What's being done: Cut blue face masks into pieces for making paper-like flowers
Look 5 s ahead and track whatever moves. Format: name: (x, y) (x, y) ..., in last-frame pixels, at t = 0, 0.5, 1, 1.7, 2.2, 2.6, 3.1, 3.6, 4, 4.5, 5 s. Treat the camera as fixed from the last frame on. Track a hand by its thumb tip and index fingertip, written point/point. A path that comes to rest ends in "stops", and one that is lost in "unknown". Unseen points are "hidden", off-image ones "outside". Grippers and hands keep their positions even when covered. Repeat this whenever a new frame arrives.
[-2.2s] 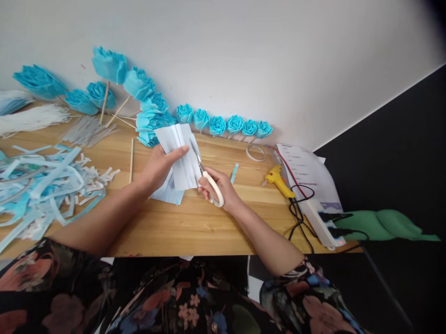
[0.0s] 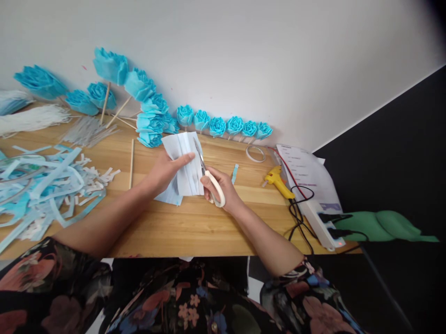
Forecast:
pleated light blue face mask piece: (185, 162) (185, 169) (186, 170) (186, 170) (185, 170) (187, 172) (188, 174) (188, 174) (188, 176) stops
left hand: (195, 153)/(192, 150) (195, 153)/(191, 152) (195, 152)/(194, 154) (194, 153)/(193, 153) (192, 150)/(191, 151) (193, 151)/(194, 151) (193, 153)/(193, 154) (194, 154)/(193, 155) stops
right hand: (198, 178)/(197, 178) (199, 177)/(194, 175) (199, 176)/(200, 181) (197, 177)/(200, 180) (197, 179)/(197, 181) (198, 178)/(195, 176) (198, 179)/(195, 178) (199, 178)/(193, 172) (200, 177)/(193, 170) (197, 178)/(194, 174) (202, 177)/(193, 169)

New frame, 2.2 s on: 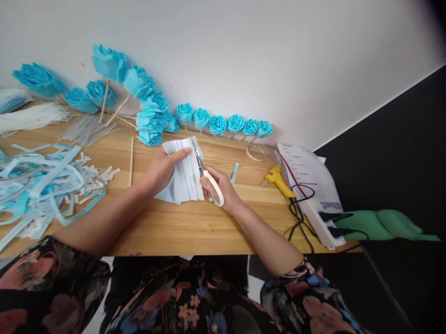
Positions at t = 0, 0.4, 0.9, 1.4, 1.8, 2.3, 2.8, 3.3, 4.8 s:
pleated light blue face mask piece: (185, 169) (187, 171) (188, 173) (188, 172) (189, 174) (188, 176) (187, 176) (186, 180) (181, 169)
left hand: (192, 148)/(191, 150) (193, 150)/(194, 149) (193, 152)/(193, 152) (194, 152)/(194, 154) (196, 154)/(195, 158) (196, 153)/(195, 155) (197, 154)/(196, 155) (199, 156)/(197, 158) (185, 140)/(185, 138)
right hand: (197, 178)/(198, 179) (198, 177)/(195, 175) (198, 177)/(195, 177) (199, 177)/(193, 171) (200, 176)/(193, 169) (197, 176)/(194, 172) (202, 176)/(193, 168) (203, 173)/(195, 164) (201, 176)/(192, 169)

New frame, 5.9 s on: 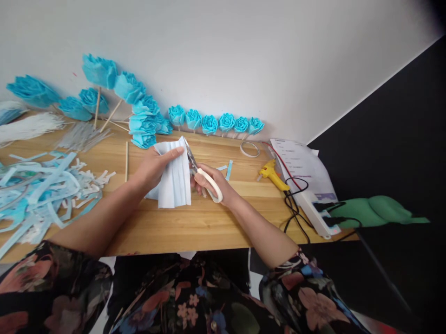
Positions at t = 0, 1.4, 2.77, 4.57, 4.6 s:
white-handled scissors: (201, 173) (203, 169) (208, 166) (218, 155) (220, 154)
pleated light blue face mask piece: (174, 174) (173, 173) (183, 185) (173, 211) (173, 211)
left hand: (184, 149)/(182, 151) (182, 147)/(180, 149) (181, 143)/(184, 153) (66, 158)/(80, 134) (80, 158)/(93, 129)
right hand: (192, 175)/(186, 174) (196, 171)/(187, 162) (199, 166)/(191, 160) (214, 155)/(211, 147) (217, 154)/(209, 148)

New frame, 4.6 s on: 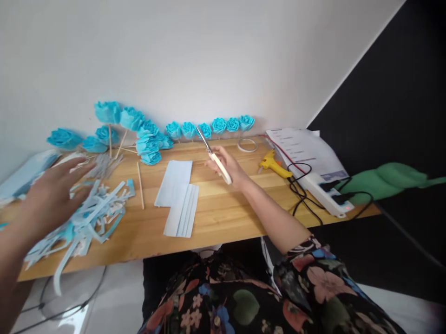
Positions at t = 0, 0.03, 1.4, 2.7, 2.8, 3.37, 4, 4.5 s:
white-handled scissors: (214, 158) (215, 157) (206, 168) (204, 172) (204, 172) (209, 166) stops
left hand: (97, 184)/(104, 164) (107, 182)/(112, 158) (202, 148)/(213, 157) (197, 147)/(209, 158) (197, 147)/(210, 158) (192, 146)/(185, 134) (192, 150)/(189, 145) (192, 152)/(188, 146)
right hand: (209, 159)/(207, 152) (211, 157)/(206, 154) (214, 164)/(199, 174) (210, 168)/(194, 172) (209, 168)/(195, 174) (208, 166)/(195, 164) (206, 173)/(192, 169) (207, 172)/(193, 170)

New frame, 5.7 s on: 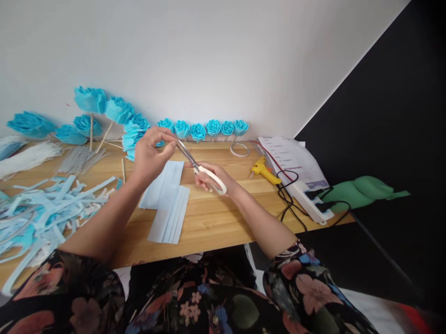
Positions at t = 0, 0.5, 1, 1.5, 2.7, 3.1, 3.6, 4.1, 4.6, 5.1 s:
white-handled scissors: (201, 171) (200, 164) (188, 174) (184, 185) (191, 187) (190, 187) stops
left hand: (177, 142)/(175, 146) (115, 131)/(120, 148) (97, 192)/(108, 189) (174, 183)/(173, 181) (173, 187)/(180, 190) (176, 186)/(180, 190) (171, 187)/(176, 191) (172, 180)/(175, 188) (175, 183)/(174, 189) (168, 187)/(176, 185)
right hand: (193, 174)/(184, 167) (201, 170)/(197, 151) (192, 179)/(183, 163) (191, 186)/(179, 176) (196, 183)/(187, 176) stops

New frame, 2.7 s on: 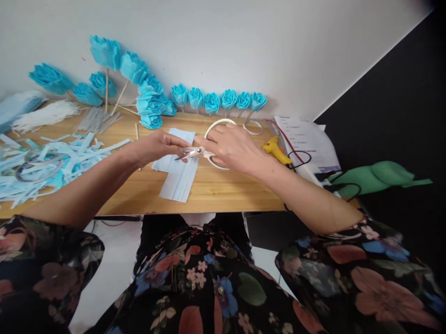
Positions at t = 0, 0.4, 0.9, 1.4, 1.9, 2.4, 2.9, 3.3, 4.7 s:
white-handled scissors: (203, 151) (203, 150) (201, 150) (198, 149) (198, 148) (200, 148) (201, 147) (202, 148) (238, 145)
left hand: (186, 150)/(191, 155) (189, 149)/(192, 154) (184, 149)/(188, 156) (185, 142)/(187, 152) (188, 146)/(185, 154) (181, 149)/(188, 151) (184, 149)/(185, 150) (177, 149)/(184, 150) (128, 152)/(131, 145)
right hand: (209, 148)/(200, 141) (206, 146)/(200, 143) (207, 146)/(196, 140) (204, 146)/(196, 141) (205, 146)/(196, 141) (205, 148)/(198, 142) (208, 146)/(198, 141) (209, 146)/(200, 142) (211, 163)/(207, 155)

